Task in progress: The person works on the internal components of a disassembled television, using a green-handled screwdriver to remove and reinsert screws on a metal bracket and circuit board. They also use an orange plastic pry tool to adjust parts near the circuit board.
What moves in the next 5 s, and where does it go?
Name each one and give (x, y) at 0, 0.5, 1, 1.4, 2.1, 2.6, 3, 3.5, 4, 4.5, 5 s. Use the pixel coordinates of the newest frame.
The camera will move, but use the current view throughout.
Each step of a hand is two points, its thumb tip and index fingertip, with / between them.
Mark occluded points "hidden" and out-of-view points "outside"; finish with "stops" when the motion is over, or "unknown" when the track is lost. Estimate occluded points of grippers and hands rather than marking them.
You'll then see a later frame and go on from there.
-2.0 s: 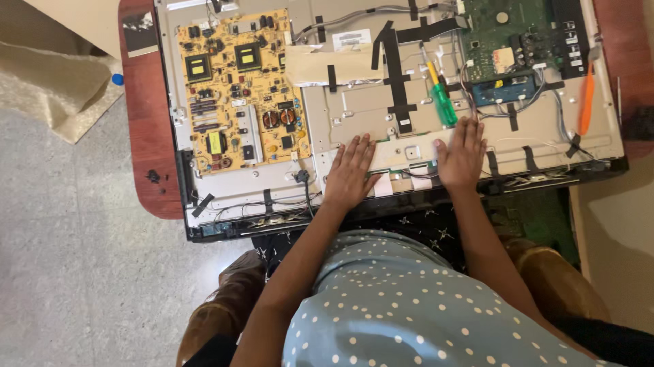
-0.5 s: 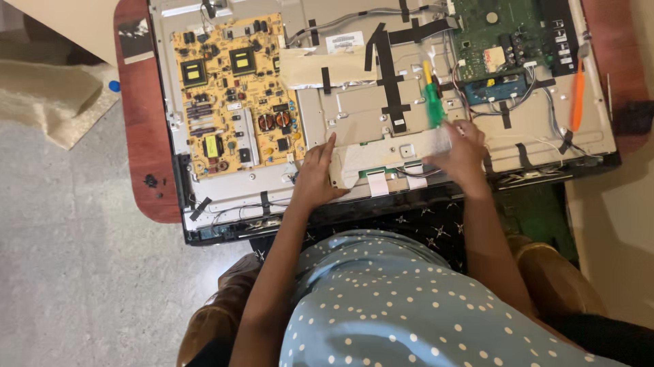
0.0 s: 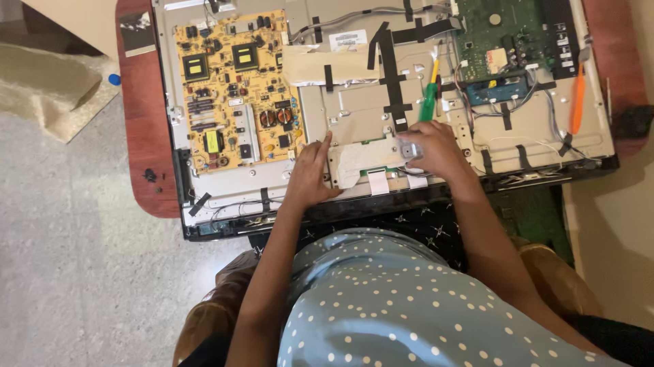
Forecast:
long metal bracket: (393, 153) (385, 93) (411, 114) (387, 128) (394, 166) (399, 149) (397, 146) (396, 149) (404, 129) (392, 141) (392, 147)
left hand: (341, 191)/(327, 132) (342, 155)/(286, 103) (340, 152)/(304, 125) (308, 142)/(294, 121) (325, 163)/(322, 157) (325, 157)/(311, 131) (327, 150)/(313, 126) (326, 154)/(312, 132) (273, 130)/(294, 116) (314, 172)/(297, 132) (322, 175)/(310, 146)
right hand: (410, 170)/(398, 138) (405, 153)/(428, 120) (405, 140)/(411, 130) (467, 116)/(436, 123) (468, 152)/(463, 155) (463, 134)/(465, 132) (459, 133)/(466, 129) (457, 136)/(468, 130) (539, 113)/(512, 122) (481, 141)/(503, 115) (461, 138)/(461, 118)

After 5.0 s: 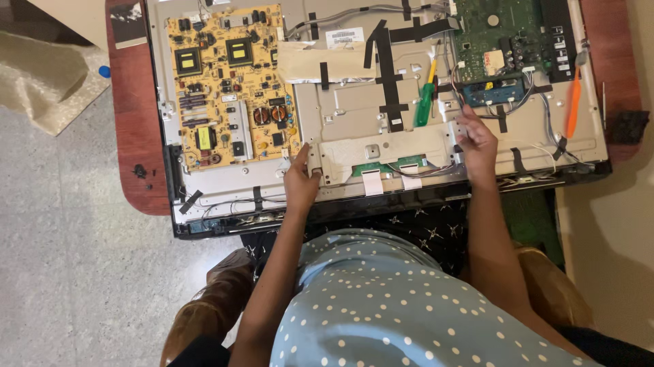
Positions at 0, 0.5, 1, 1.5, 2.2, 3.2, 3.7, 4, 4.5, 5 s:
long metal bracket: (388, 147) (390, 146) (408, 133) (423, 161) (400, 155) (387, 155) (388, 154) stops
left hand: (317, 175)/(305, 146) (322, 173)/(310, 147) (306, 151)/(299, 142) (360, 151)/(366, 157) (294, 158)/(297, 147) (309, 177)/(305, 156) (315, 185)/(306, 156) (313, 182)/(305, 159) (310, 183)/(305, 159) (318, 187)/(302, 154)
right hand: (458, 138)/(458, 118) (465, 136)/(472, 122) (520, 122)/(520, 100) (404, 195)/(422, 91) (384, 173)/(351, 135) (371, 176)/(348, 134) (432, 130)/(427, 113) (468, 155)/(472, 140) (458, 176)/(468, 151) (463, 159)/(468, 153)

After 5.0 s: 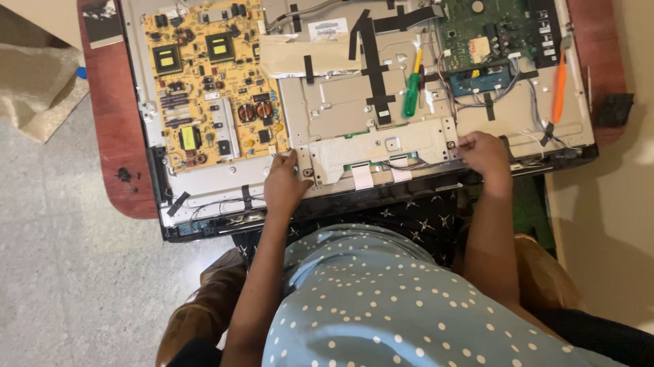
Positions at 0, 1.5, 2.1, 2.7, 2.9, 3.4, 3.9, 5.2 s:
left hand: (311, 185)/(294, 151) (342, 187)/(329, 144) (333, 185)/(311, 143) (365, 190)/(351, 149) (364, 190)/(352, 148) (172, 179)/(160, 157) (148, 191)/(139, 190) (138, 182)/(136, 185)
right hand: (456, 150)/(461, 145) (373, 172)/(372, 138) (432, 144)/(440, 124) (382, 161)/(389, 129) (381, 161)/(389, 129) (366, 163)/(368, 132) (361, 162)/(363, 133) (360, 163)/(363, 135)

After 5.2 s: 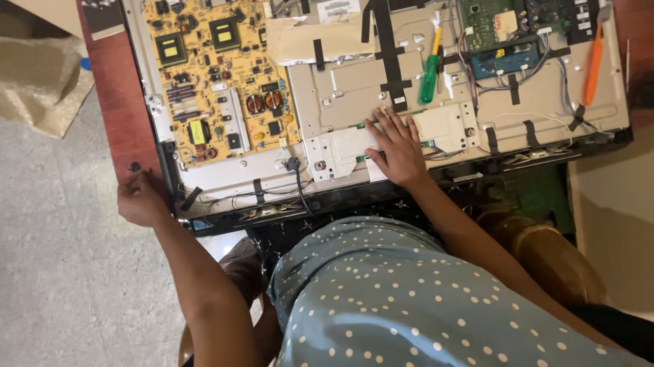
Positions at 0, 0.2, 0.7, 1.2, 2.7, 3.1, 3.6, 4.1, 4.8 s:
left hand: (143, 176)/(141, 179) (142, 178)/(137, 180) (141, 177)/(137, 180) (120, 183)/(124, 186) (143, 162)/(139, 159) (147, 159)/(140, 155) (128, 184)/(125, 172) (127, 179)/(125, 177) (164, 193)/(158, 191)

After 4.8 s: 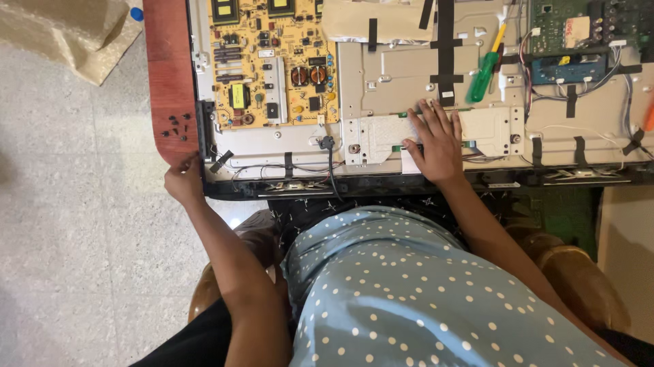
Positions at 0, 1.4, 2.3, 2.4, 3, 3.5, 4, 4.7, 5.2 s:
green-handled screwdriver: (487, 67) (487, 67) (539, 69) (560, 76) (526, 87) (560, 89) (458, 116) stops
left hand: (197, 158)/(191, 155) (391, 147)/(393, 123) (390, 148)/(392, 123) (390, 147)/(393, 122) (388, 155)/(396, 123) (396, 155)/(396, 125) (376, 88)/(373, 80) (367, 79)/(364, 58) (367, 66)/(365, 34)
right hand: (404, 140)/(411, 111) (486, 129)/(496, 106) (553, 76)/(566, 59) (586, 69)/(595, 63) (549, 74)/(552, 64) (578, 72)/(583, 62) (443, 120)/(453, 108) (444, 116)/(456, 109) (446, 115)/(459, 108)

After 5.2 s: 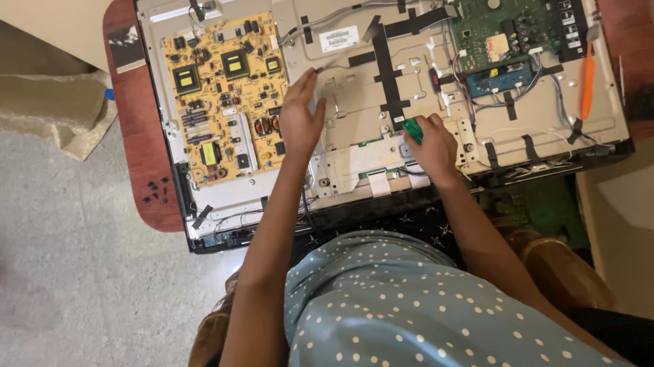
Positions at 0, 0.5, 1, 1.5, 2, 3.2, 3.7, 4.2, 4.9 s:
green-handled screwdriver: (414, 131) (417, 128) (439, 113) (429, 123) (443, 144) (445, 139) (441, 138) (444, 137) (448, 137)
silver foil sheet: (327, 63) (293, 108) (380, 149) (377, 133) (386, 168) (410, 167) (412, 165) stops
left hand: (322, 102)/(314, 76) (307, 134)/(295, 110) (343, 162)/(353, 153) (371, 159)/(355, 130) (353, 189)/(326, 157) (403, 192)/(412, 157) (407, 199)/(411, 158) (407, 203)/(412, 157) (410, 190)/(409, 155)
right hand: (404, 133)/(414, 125) (402, 135)/(409, 123) (409, 123)/(421, 94) (408, 143)/(409, 133) (432, 165)/(435, 147) (438, 164)/(445, 129) (434, 162)/(440, 129) (437, 163)/(443, 132) (439, 161)/(449, 126)

